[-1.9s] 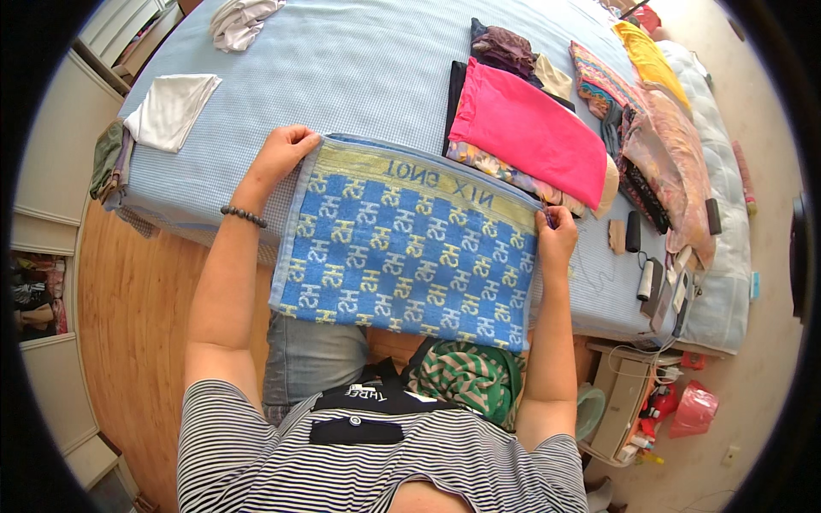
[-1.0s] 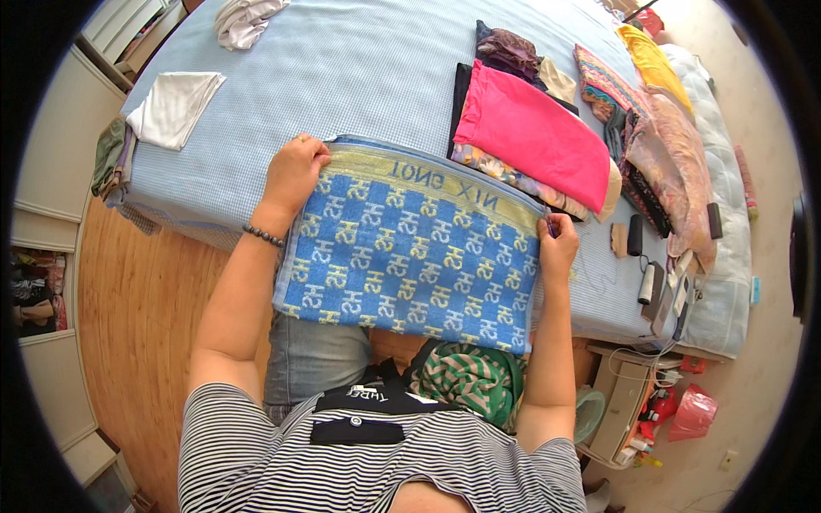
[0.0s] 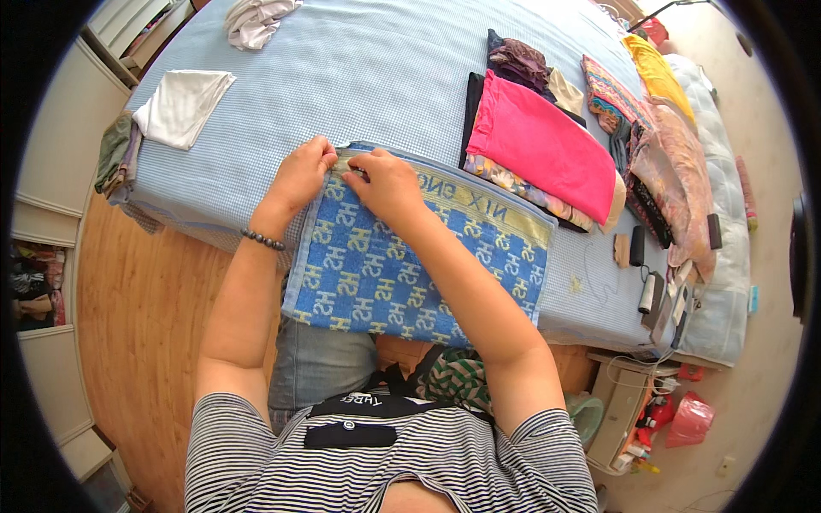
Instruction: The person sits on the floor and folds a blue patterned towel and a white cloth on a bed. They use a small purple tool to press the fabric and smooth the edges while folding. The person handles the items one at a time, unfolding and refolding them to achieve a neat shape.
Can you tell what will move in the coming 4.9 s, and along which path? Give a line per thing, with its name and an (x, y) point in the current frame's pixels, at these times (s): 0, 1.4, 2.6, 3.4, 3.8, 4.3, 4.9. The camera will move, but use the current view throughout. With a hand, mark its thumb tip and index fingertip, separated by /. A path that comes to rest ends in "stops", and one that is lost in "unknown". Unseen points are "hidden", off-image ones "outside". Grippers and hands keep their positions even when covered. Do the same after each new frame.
blue and yellow patterned towel: (408, 260) (424, 253) stops
small purple thread snips: (361, 173) (496, 294) (584, 289) (561, 310) (546, 355) (555, 352) (555, 354)
left hand: (333, 155)/(327, 158) (339, 242)/(335, 226) (336, 186)/(338, 174) (282, 221)/(284, 219) (270, 290)/(268, 291) (276, 306)/(278, 301) (283, 289)/(283, 286)
right hand: (346, 177)/(353, 168) (464, 291)/(470, 271) (576, 280)/(579, 282) (539, 312)/(545, 309) (525, 356)/(529, 352) (532, 354)/(534, 353) (540, 345)/(536, 342)

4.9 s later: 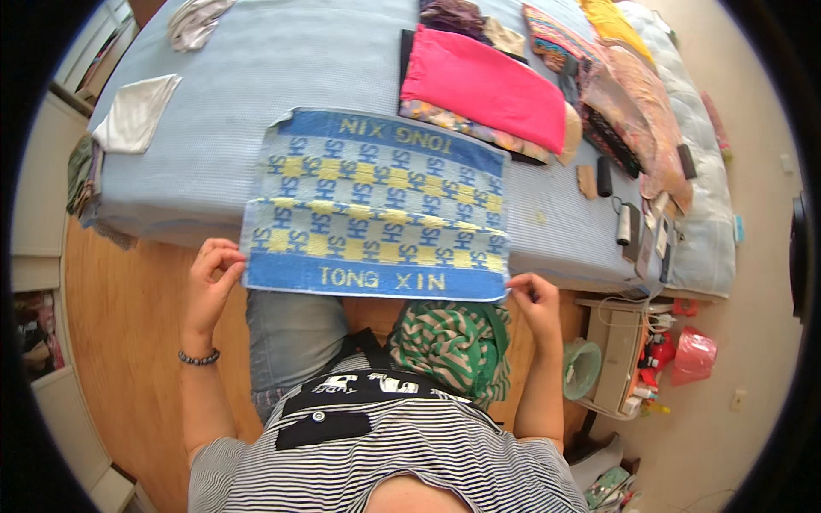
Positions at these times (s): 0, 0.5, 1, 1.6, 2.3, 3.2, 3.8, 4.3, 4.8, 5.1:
small purple thread snips: (531, 294) (512, 269) (525, 254) (519, 238) (505, 261) (494, 254) (509, 249) (508, 256) (503, 255) (500, 254)
left hand: (241, 265)/(241, 262) (290, 255)/(288, 243) (299, 229)/(293, 231) (484, 247)/(487, 235) (479, 233)/(473, 237) (481, 232)/(471, 233) (480, 230)/(473, 229) (484, 230)/(474, 234) (484, 231)/(476, 235) (479, 236)/(471, 237)
right hand: (514, 287)/(509, 285) (497, 263)/(495, 258) (507, 246)/(508, 239) (496, 238)/(498, 242) (496, 260)/(504, 247) (486, 252)/(491, 249) (493, 249)/(503, 238) (499, 252)/(506, 243) (495, 254)/(500, 247) (489, 251)/(494, 246)

